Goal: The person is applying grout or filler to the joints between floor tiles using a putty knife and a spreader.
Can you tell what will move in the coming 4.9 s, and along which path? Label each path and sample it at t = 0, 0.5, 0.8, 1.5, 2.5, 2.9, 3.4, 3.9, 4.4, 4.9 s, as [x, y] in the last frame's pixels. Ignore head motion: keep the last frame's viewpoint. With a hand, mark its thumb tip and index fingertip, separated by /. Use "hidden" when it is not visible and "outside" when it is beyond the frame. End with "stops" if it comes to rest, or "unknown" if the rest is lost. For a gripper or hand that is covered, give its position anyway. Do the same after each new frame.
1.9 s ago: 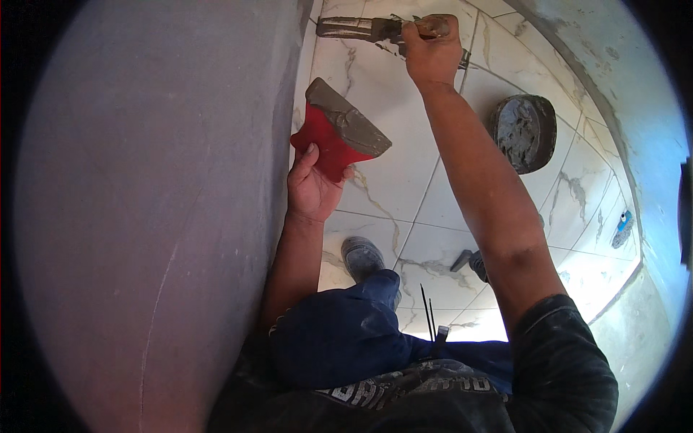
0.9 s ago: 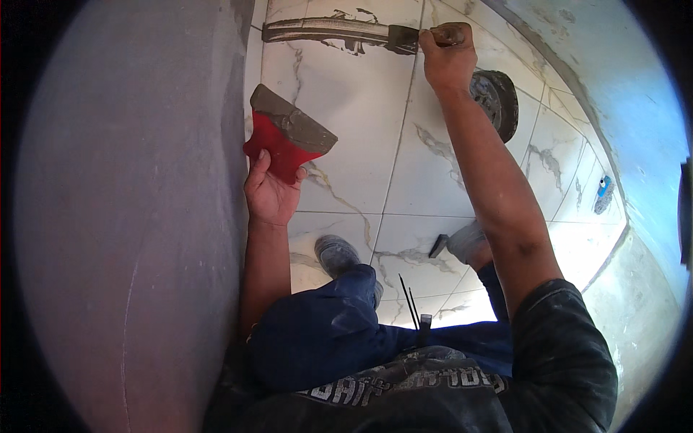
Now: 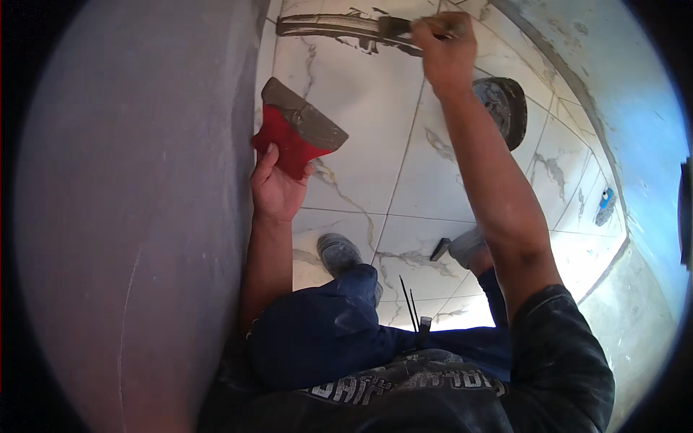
red grout spreader: [297, 127] [293, 129] [293, 128] [292, 128] [293, 128] [294, 128] [298, 127] [308, 131] [313, 139] [307, 138]
wooden-handled putty knife: [417, 29] [301, 19] [310, 20] [424, 36] [358, 27] [440, 47] [480, 65] [401, 114] [436, 110] outside
left hand: [266, 148]/[272, 124] [267, 147]/[273, 125] [267, 147]/[272, 124] [266, 146]/[272, 125] [266, 148]/[273, 125] [267, 146]/[273, 123] [271, 144]/[276, 121] [286, 146]/[293, 118] [283, 152]/[294, 123] [281, 151]/[289, 124]
right hand: [420, 24]/[435, 23] [303, 7]/[320, 2] [316, 12]/[331, 5] [424, 30]/[439, 28] [360, 20]/[377, 18] [438, 44]/[453, 41] [499, 73]/[505, 61] [431, 94]/[421, 88] [462, 96]/[453, 91] outside

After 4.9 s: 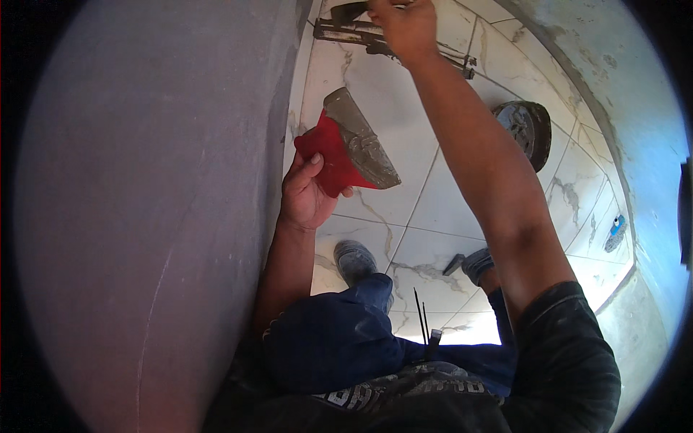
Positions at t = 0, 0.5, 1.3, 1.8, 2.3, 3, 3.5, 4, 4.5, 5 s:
wooden-handled putty knife: [370, 6] [396, 18] [509, 66] [388, 36] [473, 65] [416, 33] [420, 37] [493, 69] [459, 124] [426, 147]
right hand: outside [401, 9]/[415, 8] [508, 62]/[519, 63] [390, 30]/[409, 29] [474, 61]/[487, 61] [419, 29]/[436, 29] [426, 30]/[441, 29] [494, 65]/[507, 66] [493, 114]/[491, 102] [453, 130]/[445, 120]

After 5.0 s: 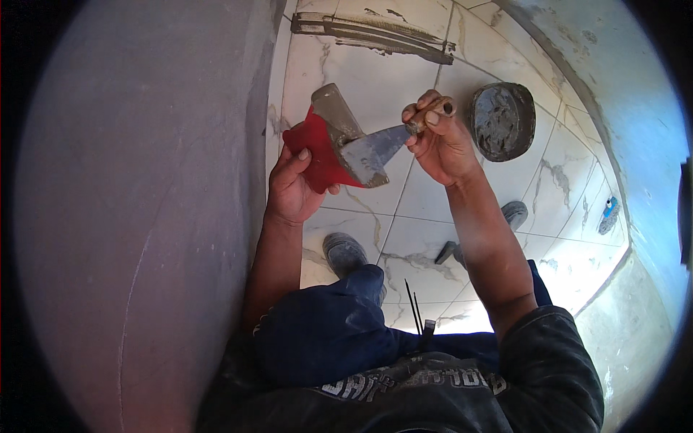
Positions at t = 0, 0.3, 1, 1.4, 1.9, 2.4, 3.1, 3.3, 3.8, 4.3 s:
red grout spreader: [329, 141] [331, 148] [319, 147] [318, 145] [316, 143] [317, 141] stops
wooden-handled putty knife: [405, 132] [438, 125] [329, 16] [322, 21] [328, 21] [384, 25] [471, 59] [486, 61] [490, 62] [468, 67]
right hand: [431, 112]/[423, 104] [459, 111]/[453, 105] [329, 10]/[344, 8] [322, 13]/[338, 13] [329, 16]/[345, 16] [388, 23]/[404, 23] [474, 57]/[487, 59] [487, 61]/[498, 63] [490, 61]/[500, 58] [468, 68]/[479, 62]

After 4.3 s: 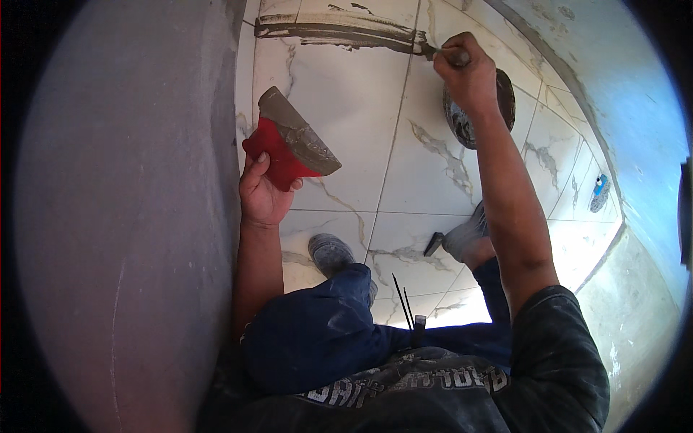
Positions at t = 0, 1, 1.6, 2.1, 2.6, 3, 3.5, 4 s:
red grout spreader: [287, 141] [285, 131] [281, 133] [289, 130] [314, 100] [366, 56] [368, 43] [348, 45]
wooden-handled putty knife: [441, 54] [430, 136] [408, 117] [444, 119] [460, 96] [455, 49] [440, 48] [449, 56]
dark tub of grout: [481, 108] [481, 108] [491, 110] [530, 122] stops
left hand: [261, 153]/[268, 128] [261, 148]/[265, 125] [255, 151]/[257, 128] [263, 147]/[267, 124] [297, 110]/[296, 90] [355, 60]/[351, 44] [361, 49]/[362, 34] [339, 51]/[336, 36]
right hand: [440, 55]/[451, 48] [458, 131]/[452, 118] [429, 113]/[447, 92] [476, 115]/[471, 100] [493, 95]/[489, 86] [457, 45]/[478, 49] [436, 44]/[463, 48] [443, 52]/[467, 55]

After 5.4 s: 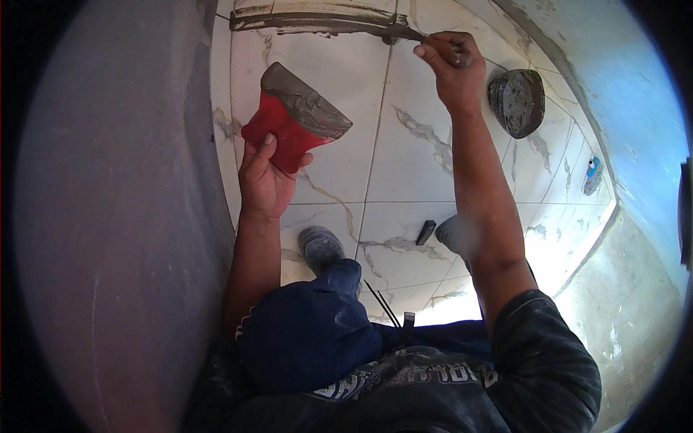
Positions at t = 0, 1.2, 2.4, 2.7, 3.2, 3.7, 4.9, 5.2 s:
red grout spreader: [292, 116] [284, 117] [280, 117] stops
wooden-handled putty knife: [428, 41] [417, 42] [421, 27] [398, 47] [403, 66] [400, 61] [404, 68] [398, 109]
right hand: [416, 47]/[436, 41] [401, 49]/[426, 43] [415, 28]/[435, 18] [388, 50]/[409, 44] [392, 63]/[413, 61] [393, 69]/[401, 51] [395, 79]/[406, 61] [393, 121]/[400, 104]

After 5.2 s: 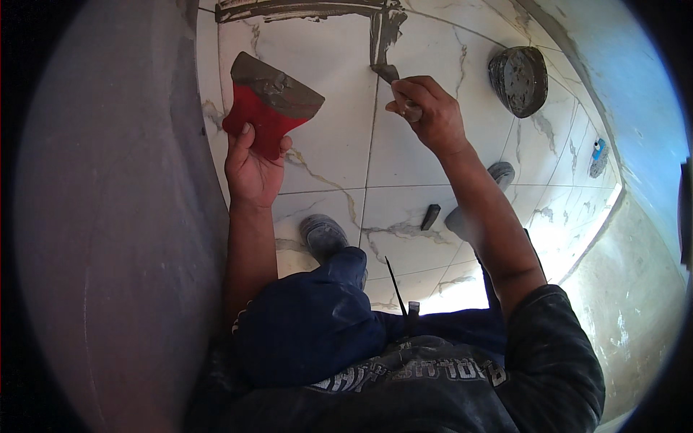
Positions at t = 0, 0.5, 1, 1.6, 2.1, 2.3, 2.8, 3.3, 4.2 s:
red grout spreader: [270, 104] [270, 104] [270, 102] [263, 101] [265, 99] [262, 102] [267, 101] [305, 112] [322, 112]
wooden-handled putty knife: [397, 90] [392, 110] [389, 119] [384, 139] [384, 140] [382, 161] [392, 155] [418, 143] [400, 151]
left hand: [245, 125]/[246, 99] [244, 125]/[246, 100] [243, 124]/[248, 99] [239, 124]/[241, 98] [238, 124]/[244, 97] [236, 124]/[238, 99] [241, 123]/[246, 99] [289, 125]/[289, 102] [317, 120]/[314, 101]
right hand: [393, 103]/[399, 85] [385, 123]/[394, 104] [382, 137]/[389, 118] [381, 158]/[385, 140] [380, 162]/[383, 143] [383, 183]/[383, 167] [403, 176]/[391, 166] [417, 161]/[422, 141] [404, 166]/[398, 154]

